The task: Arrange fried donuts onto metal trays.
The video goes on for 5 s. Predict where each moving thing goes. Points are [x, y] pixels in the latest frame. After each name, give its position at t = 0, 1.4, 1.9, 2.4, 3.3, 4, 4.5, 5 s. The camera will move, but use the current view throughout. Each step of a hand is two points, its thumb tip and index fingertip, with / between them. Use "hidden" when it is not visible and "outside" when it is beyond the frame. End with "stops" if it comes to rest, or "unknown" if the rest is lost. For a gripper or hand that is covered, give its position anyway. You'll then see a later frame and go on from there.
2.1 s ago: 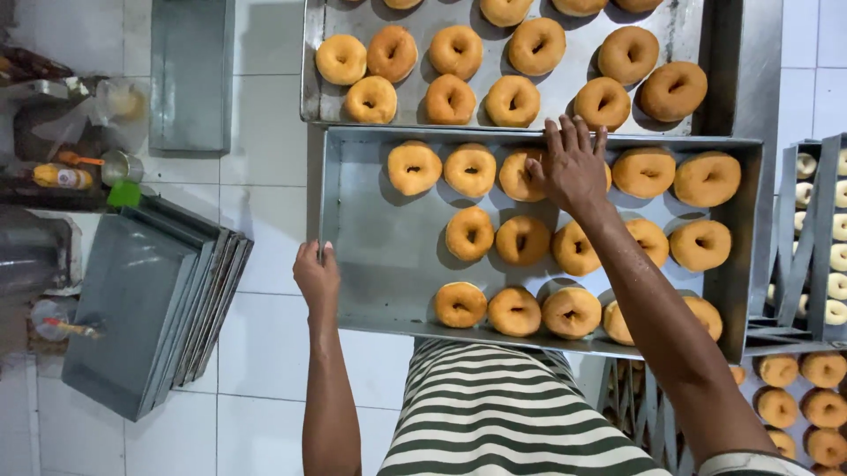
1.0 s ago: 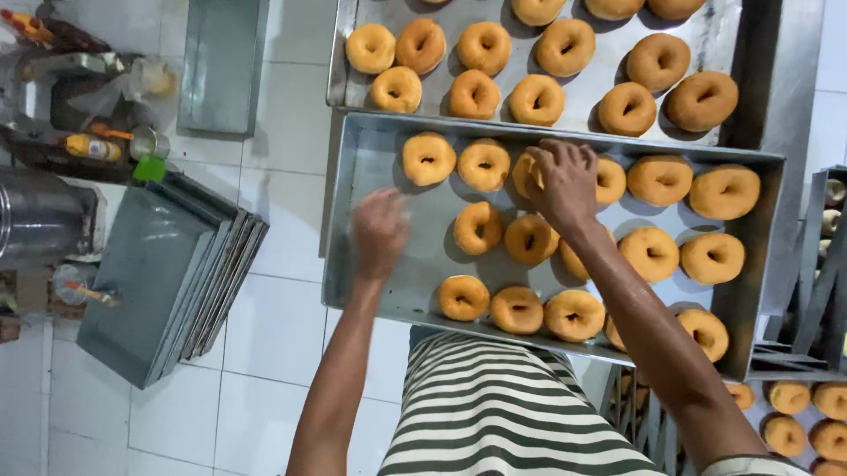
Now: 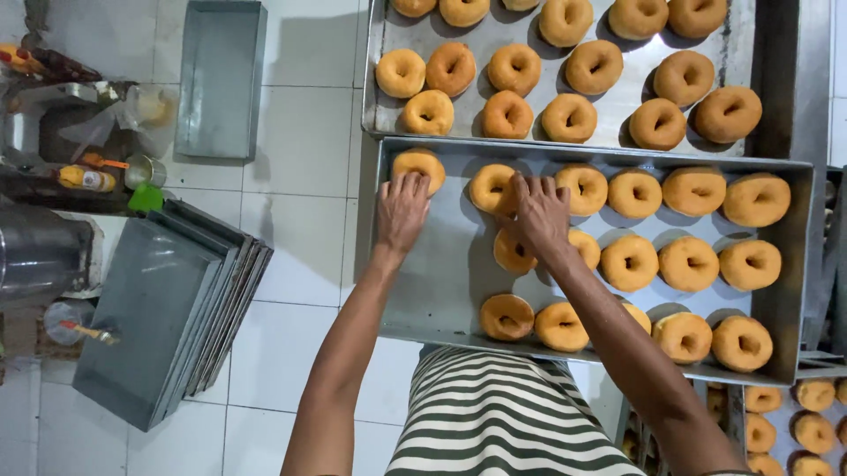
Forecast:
fried ring donut: [495, 189] [468, 177] stops
fried ring donut: [515, 250] [521, 241] [519, 242] [523, 188] stops
fried ring donut: [507, 317] [507, 317] [507, 317] [507, 317] [507, 317] [450, 308] [397, 307] [404, 295]
left hand: [428, 200]/[429, 179] [472, 224]/[466, 212] [482, 274]/[471, 271] [474, 276]/[463, 276] [510, 294]/[512, 283] [419, 283]/[416, 273] [401, 288]/[399, 278] [421, 300]/[414, 277]
right hand: [512, 214]/[516, 176] [545, 247]/[542, 219] [524, 270]/[530, 225] [528, 219]/[541, 198] [549, 298]/[552, 285] [471, 306]/[472, 292] [424, 311]/[420, 298] [580, 287]/[604, 232]

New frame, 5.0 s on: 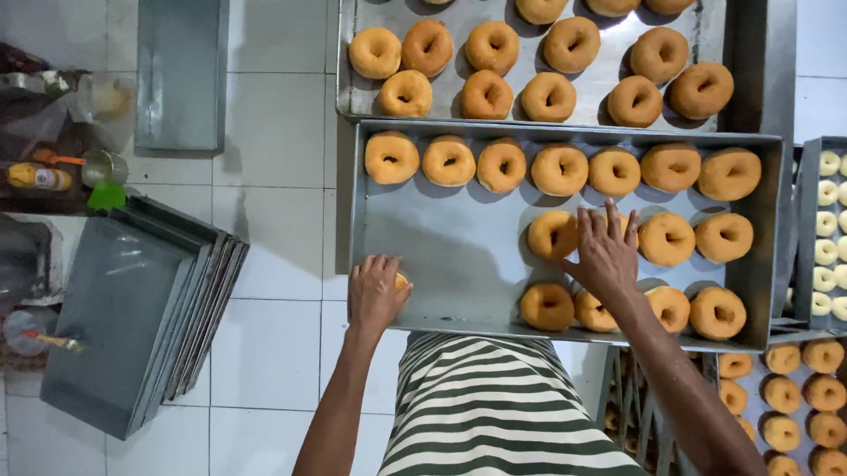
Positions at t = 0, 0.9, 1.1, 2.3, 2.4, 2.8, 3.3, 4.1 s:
fried ring donut: [553, 235] [399, 225] [383, 232] stops
fried ring donut: [547, 307] [547, 307] [547, 307] [476, 274] [457, 277] [442, 303] [451, 301] [451, 301]
fried ring donut: [613, 235] [613, 235] [613, 235] [613, 235] [613, 235] [613, 235] [611, 239] [468, 235]
left hand: [407, 287]/[399, 265] [413, 279]/[406, 264] [411, 282]/[406, 263] [422, 270]/[417, 255] [420, 271]/[416, 256] [432, 283]/[429, 266] [431, 282]/[429, 269] [442, 276]/[436, 263]
right hand: [562, 264]/[583, 209] [411, 247]/[411, 203] [408, 246]/[402, 212] [483, 268]/[492, 250] [465, 269]/[472, 256] [460, 287]/[460, 281] [609, 270]/[638, 215] [477, 264]/[484, 211]

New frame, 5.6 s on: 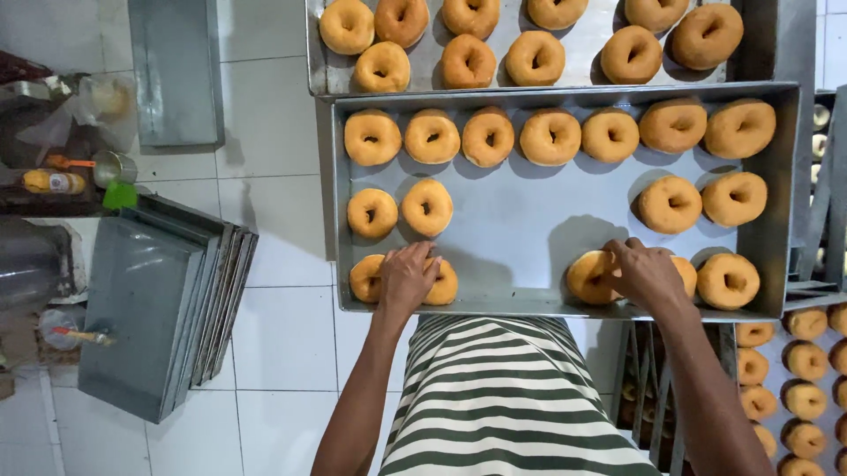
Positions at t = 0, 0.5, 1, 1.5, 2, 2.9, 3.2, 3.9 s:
fried ring donut: [594, 278] [510, 277] [495, 280] stops
fried ring donut: [670, 204] [670, 204] [670, 204] [666, 205] [610, 210] [493, 209] stops
fried ring donut: [675, 279] [675, 279] [675, 279] [675, 279] [675, 279] [675, 279] [675, 279] [646, 276]
left hand: [436, 260]/[432, 246] [446, 261]/[445, 249] [459, 263]/[458, 250] [478, 266]/[476, 242] [480, 267]/[475, 244] [491, 264]/[489, 246] stops
right hand: [609, 279]/[612, 249] [523, 274]/[524, 249] [518, 273]/[499, 253] [684, 203]/[692, 177] [623, 216]/[634, 203] [515, 222]/[520, 203] [556, 226]/[554, 203] [657, 272]/[654, 251]

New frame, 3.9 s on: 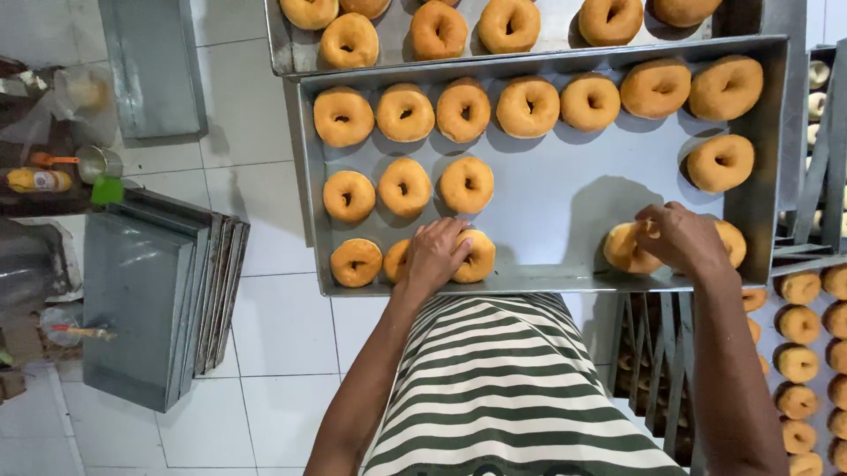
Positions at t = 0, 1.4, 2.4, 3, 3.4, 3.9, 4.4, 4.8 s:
fried ring donut: [633, 247] [523, 258] stops
fried ring donut: [721, 245] [702, 251] [694, 250] [624, 218] [545, 202] [528, 195] [519, 189] [519, 189]
left hand: [468, 241]/[466, 226] [506, 253]/[508, 231] [513, 252]/[514, 227] [512, 254]/[514, 229] [514, 259]/[516, 234] [519, 252]/[522, 225] [514, 254]/[516, 229] [522, 253]/[522, 228]
right hand: [646, 242]/[643, 221] [710, 227]/[725, 209] [703, 251]/[721, 227] [635, 215]/[658, 210] [571, 199]/[578, 183] [556, 210]/[560, 191] [656, 185]/[671, 166] [680, 186]/[696, 164]

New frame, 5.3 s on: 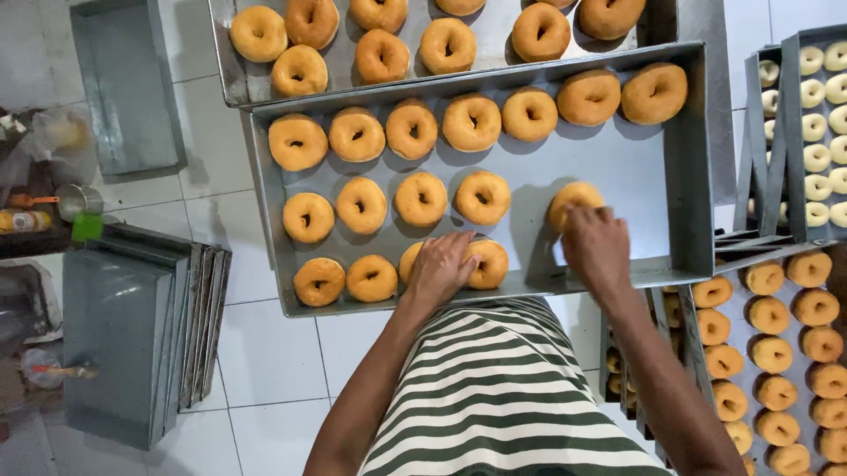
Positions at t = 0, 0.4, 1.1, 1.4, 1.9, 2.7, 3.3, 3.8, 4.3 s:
fried ring donut: [576, 209] [540, 254] stops
fried ring donut: [589, 98] [589, 98] [589, 98] [589, 98] [596, 96] [588, 174] [565, 175] [545, 186] [530, 194]
left hand: [476, 261]/[474, 236] [479, 260]/[476, 236] [485, 256]/[479, 233] [489, 255]/[483, 230] [488, 252]/[481, 228] [486, 248]/[482, 226] [509, 228]/[505, 202] [488, 224]/[487, 204] [487, 226]/[486, 207]
right hand: [569, 236]/[567, 213] [542, 270]/[541, 254] [561, 246]/[558, 235] [579, 204]/[583, 196] [595, 121]/[607, 106] [612, 191]/[623, 164] [593, 175]/[601, 157] [568, 189]/[569, 174] [556, 200]/[557, 186]

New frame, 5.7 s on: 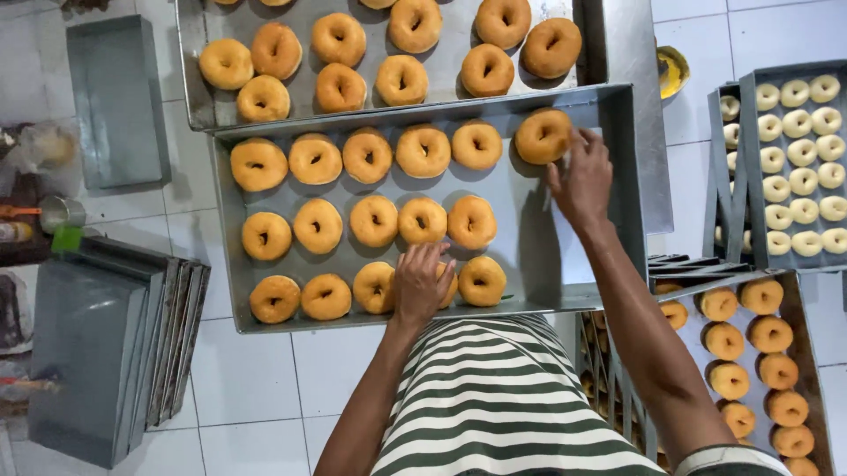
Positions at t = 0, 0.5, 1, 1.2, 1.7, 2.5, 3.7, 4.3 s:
large fried ring donut: [543, 136] [538, 134] [542, 200] [533, 238] [529, 257] [531, 276] stops
left hand: [456, 264]/[450, 248] [449, 263]/[444, 248] [459, 266]/[455, 250] [472, 269]/[468, 254] [478, 279]/[476, 254] [470, 273]/[467, 251] stops
right hand: [551, 170]/[568, 131] [519, 166]/[538, 112] [532, 222]/[534, 190] [532, 261]/[535, 227] [541, 241]/[538, 231] [550, 246]/[553, 253] [550, 247]/[546, 244] [550, 251]/[548, 247]

